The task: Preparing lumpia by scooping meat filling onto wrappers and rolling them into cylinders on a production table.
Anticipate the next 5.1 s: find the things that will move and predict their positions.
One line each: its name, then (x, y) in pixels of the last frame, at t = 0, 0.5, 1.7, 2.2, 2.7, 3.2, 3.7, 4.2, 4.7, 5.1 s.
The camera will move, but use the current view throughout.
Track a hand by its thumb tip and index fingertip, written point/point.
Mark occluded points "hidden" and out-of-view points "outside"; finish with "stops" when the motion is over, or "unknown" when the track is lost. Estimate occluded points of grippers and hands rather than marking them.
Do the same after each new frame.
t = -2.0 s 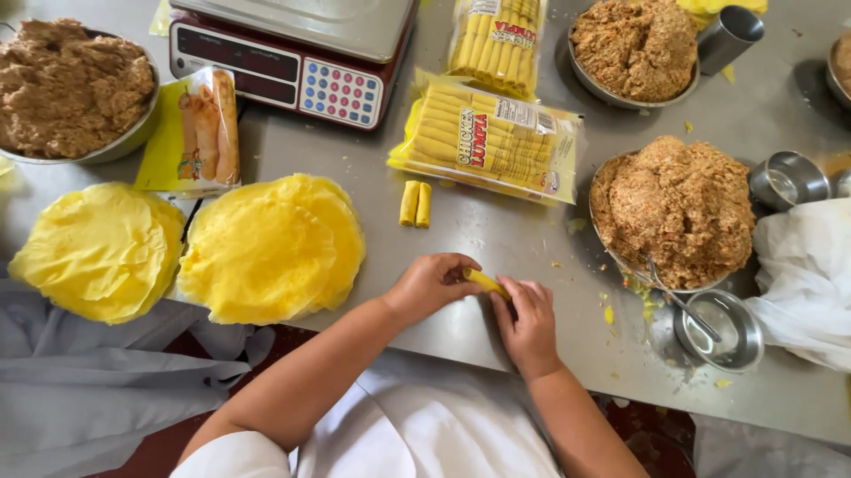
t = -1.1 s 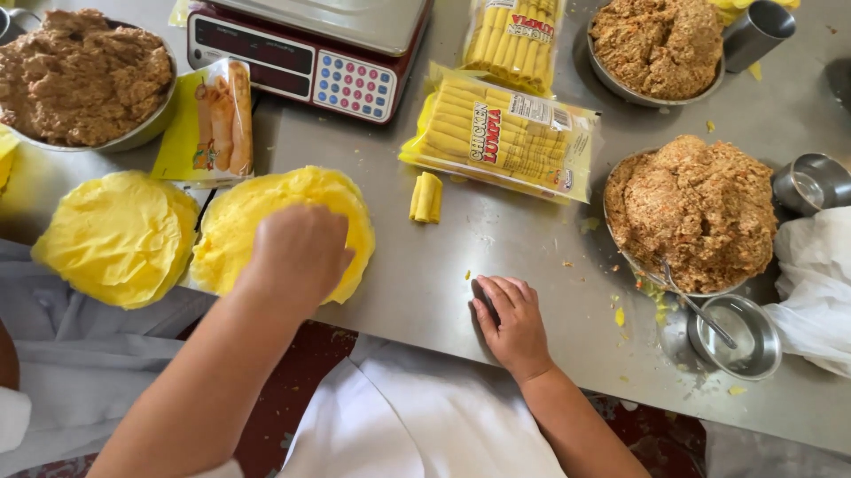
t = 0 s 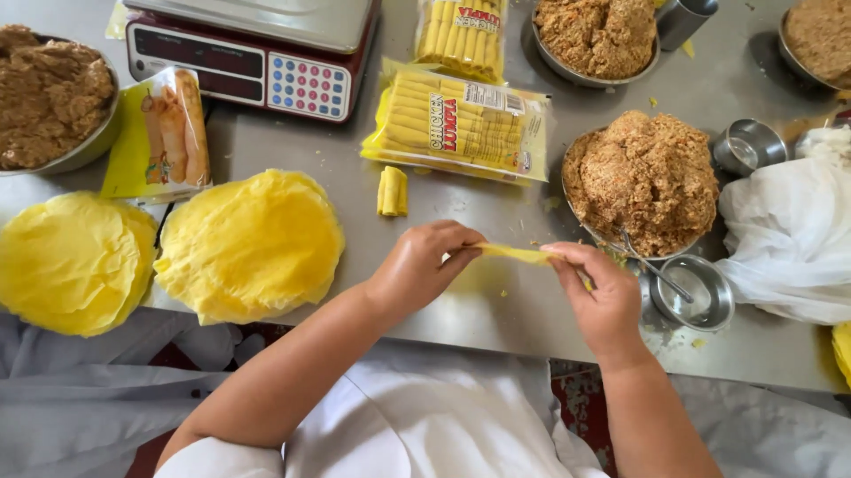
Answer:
yellow lumpia wrapper: (515, 252) (477, 300) (470, 302) (479, 301) (479, 301) (479, 301) (479, 301) (479, 301) (479, 301) (490, 283)
metal fork: (657, 271) (657, 271) (657, 271) (633, 250) (646, 245) (642, 231) (632, 248) (527, 317) (607, 269) (657, 269)
left hand: (479, 248)/(484, 242) (457, 338)/(459, 316) (470, 298)/(473, 263) (466, 300)/(471, 260) (448, 353)/(478, 312) (455, 339)/(459, 332) (453, 336)/(458, 329) (451, 331)/(456, 327) (446, 334)/(462, 324) (479, 291)/(472, 285)
right hand: (547, 259)/(548, 252) (598, 318)/(601, 301) (464, 293)/(478, 259) (611, 259)/(617, 253) (664, 267)/(658, 251) (659, 253)/(653, 241) (637, 257)/(634, 249) (556, 339)/(545, 321) (627, 290)/(609, 274) (600, 256)/(604, 234)

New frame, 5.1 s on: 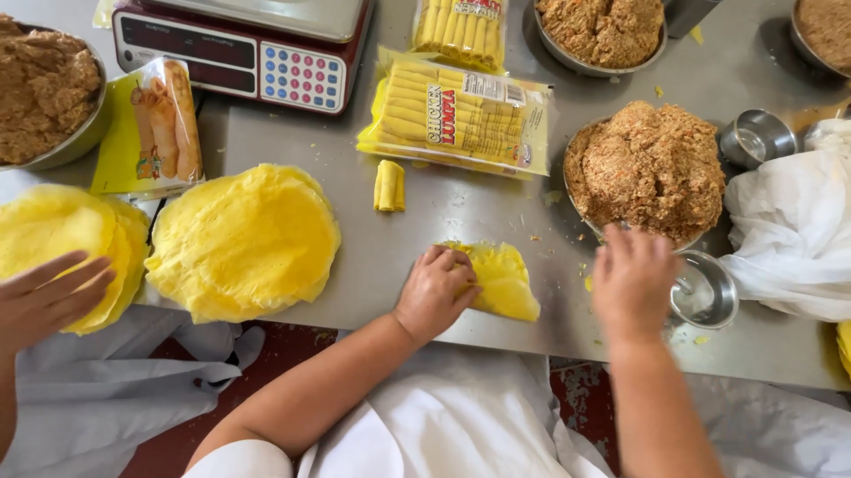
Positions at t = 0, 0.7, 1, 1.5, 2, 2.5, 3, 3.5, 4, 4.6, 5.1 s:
yellow lumpia wrapper: (489, 280) (479, 274) (478, 276) (481, 269) (483, 277) (484, 261) (488, 255) (487, 272) (480, 255) (417, 200) (412, 188)
left hand: (478, 288)/(471, 282) (458, 292)/(450, 284) (442, 301)/(438, 292) (470, 300)/(473, 278) (473, 294)/(471, 285) (464, 283)/(473, 274) (472, 252)/(472, 247) (479, 275)/(483, 269) (476, 260)/(478, 242) (424, 183)/(416, 166) (387, 271)/(400, 243)
right hand: (602, 253)/(607, 230) (499, 304)/(500, 293) (513, 319)/(506, 299) (487, 327)/(474, 304) (480, 311)/(488, 273) (498, 291)/(491, 274) (504, 261)/(501, 245) (492, 281)/(491, 263) (481, 274)/(492, 247) (466, 281)/(468, 256) (469, 279)/(469, 257)

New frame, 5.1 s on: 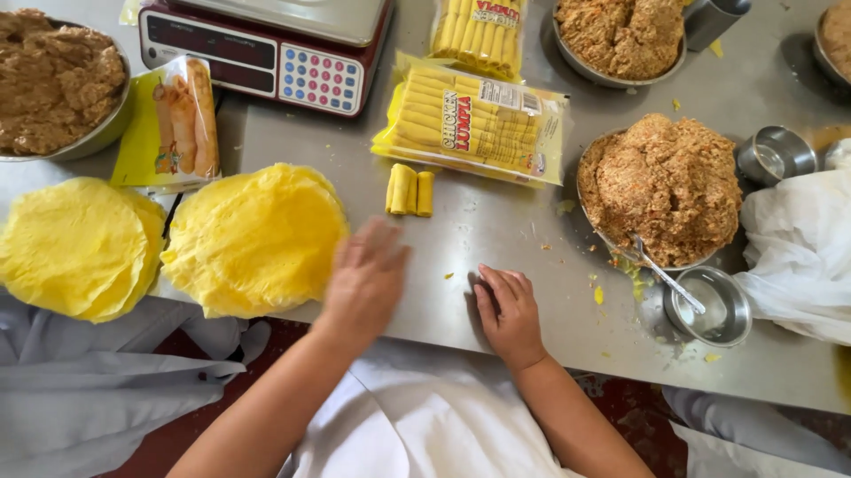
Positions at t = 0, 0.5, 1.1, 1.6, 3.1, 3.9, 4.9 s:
yellow lumpia wrapper: hidden (274, 218) (503, 272) (473, 297) stops
metal fork: (669, 280) (669, 280) (669, 280) (669, 280) (658, 269) (652, 264) (511, 318)
left hand: (396, 276)/(410, 249) (282, 230)/(275, 227) (495, 250)/(499, 240) (478, 363)/(481, 333) (448, 355)/(467, 304) (451, 338)/(452, 330) (449, 336)/(449, 332)
right hand: (478, 287)/(479, 265) (474, 292)/(473, 274) (522, 263)/(528, 252) (592, 317)/(584, 300) (660, 281)/(673, 279) (668, 283)/(665, 267) (535, 329)/(527, 324)

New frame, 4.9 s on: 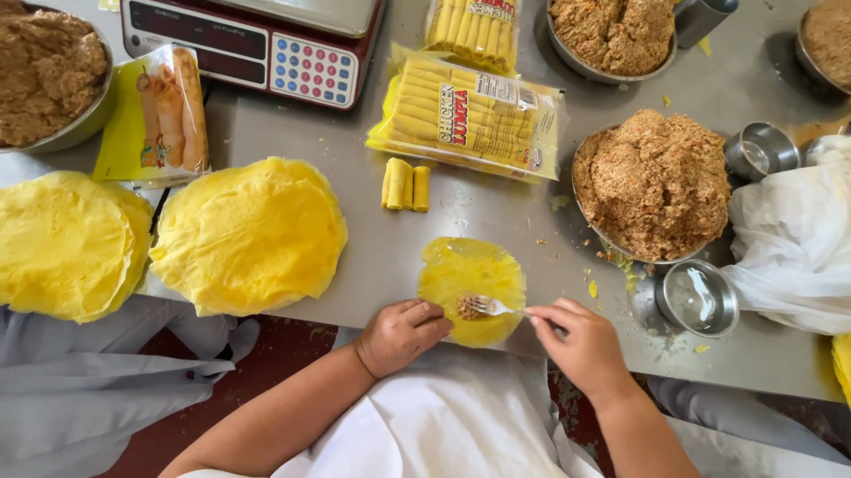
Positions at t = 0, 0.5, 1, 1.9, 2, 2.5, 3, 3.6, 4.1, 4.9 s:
yellow lumpia wrapper: (471, 291) (471, 291) (477, 278) (472, 268) (473, 268) (475, 266) (478, 267) (483, 258) (482, 250) (470, 304)
metal fork: (512, 311) (515, 298) (637, 250) (651, 271) stops
left hand: (449, 329)/(449, 325) (449, 332)/(445, 327) (472, 301)/(466, 292) (451, 289)/(446, 282) (451, 289)/(447, 290) (463, 291)/(466, 272) (466, 292)/(468, 284) (464, 280)/(469, 261) (469, 252)/(472, 246) (464, 308)/(464, 299)
right hand: (534, 321)/(526, 317) (537, 312)/(527, 306) (641, 264)/(642, 243) (494, 288)/(497, 282) (495, 299)/(496, 287) (482, 314)/(478, 309) (489, 305)/(486, 282) (496, 281)/(487, 268) (494, 265)/(492, 245) (476, 316)/(475, 293)

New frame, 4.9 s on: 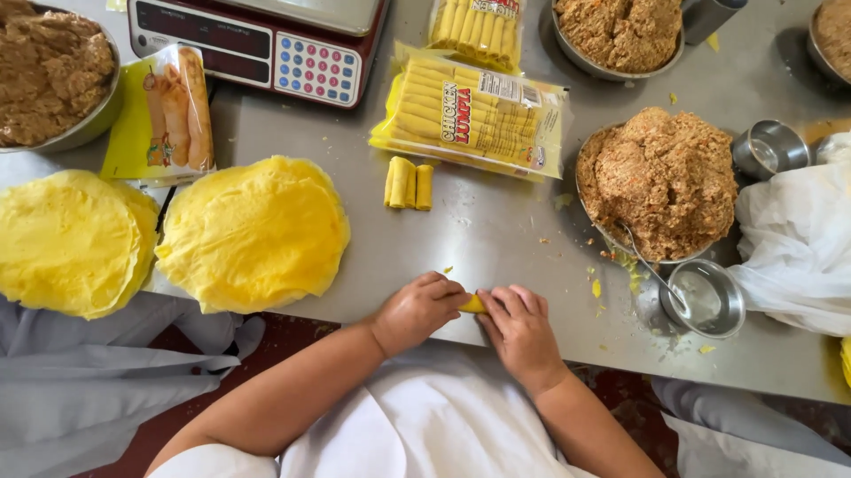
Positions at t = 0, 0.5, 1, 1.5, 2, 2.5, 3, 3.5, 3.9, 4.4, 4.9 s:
yellow lumpia wrapper: (472, 304) (469, 284) (425, 181) stops
yellow lumpia wrapper: hidden hidden hidden hidden (291, 232) (311, 188) (479, 266) (445, 308) (516, 233) (481, 298) (483, 298)
left hand: (466, 308)/(466, 299) (464, 286)/(465, 273) (436, 173)/(423, 166) (390, 144)/(391, 138) (319, 285)/(316, 270) (293, 184)/(305, 182) (452, 251)/(465, 229) (470, 329)/(474, 304) (477, 240)/(502, 229) (457, 372)/(456, 333) (474, 341)/(471, 285)
right hand: (478, 316)/(477, 294) (471, 303)/(480, 274) (471, 294)/(474, 268) (462, 297)/(468, 270) (427, 338)/(412, 337) (466, 298)/(471, 322) (543, 245)/(534, 237) (461, 343)/(474, 299) (590, 253)/(565, 232) (615, 317)/(607, 296) (651, 277)/(659, 250)

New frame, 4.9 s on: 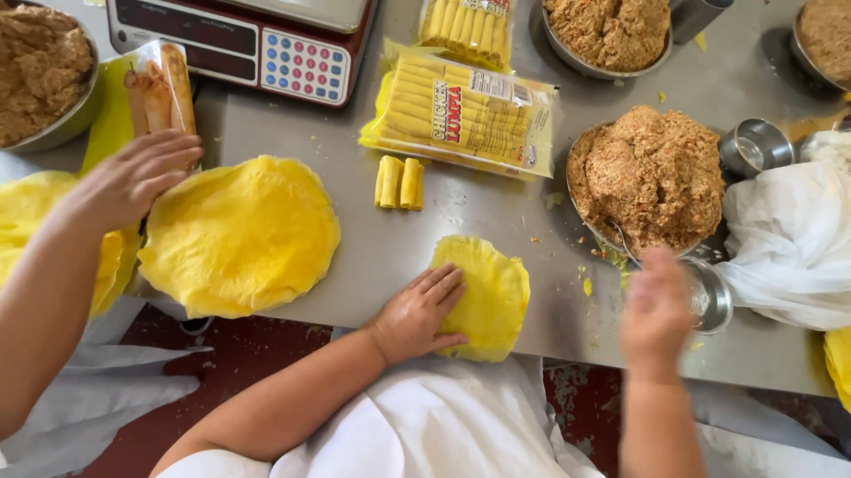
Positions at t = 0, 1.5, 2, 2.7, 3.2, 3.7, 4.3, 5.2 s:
yellow lumpia wrapper: (476, 297) (470, 297) (477, 299) (477, 299) (477, 299) (477, 299) (477, 299) (481, 272)
metal fork: (633, 256) (633, 256) (639, 254) (678, 240) (652, 249) (516, 322) (537, 319) (662, 268)
left hand: (468, 340)/(464, 284) (477, 295)/(491, 257) (489, 296)/(494, 254) (528, 338)/(549, 269) (440, 332)/(475, 319) (441, 335)/(449, 335) (442, 339)/(447, 340) (469, 313)/(473, 290)
right hand: (642, 275)/(651, 248) (482, 301)/(501, 262) (633, 261)/(641, 255) (690, 277)/(673, 243) (660, 265)/(648, 250) (528, 344)/(523, 326) (547, 335)/(535, 324) (475, 314)/(483, 290)

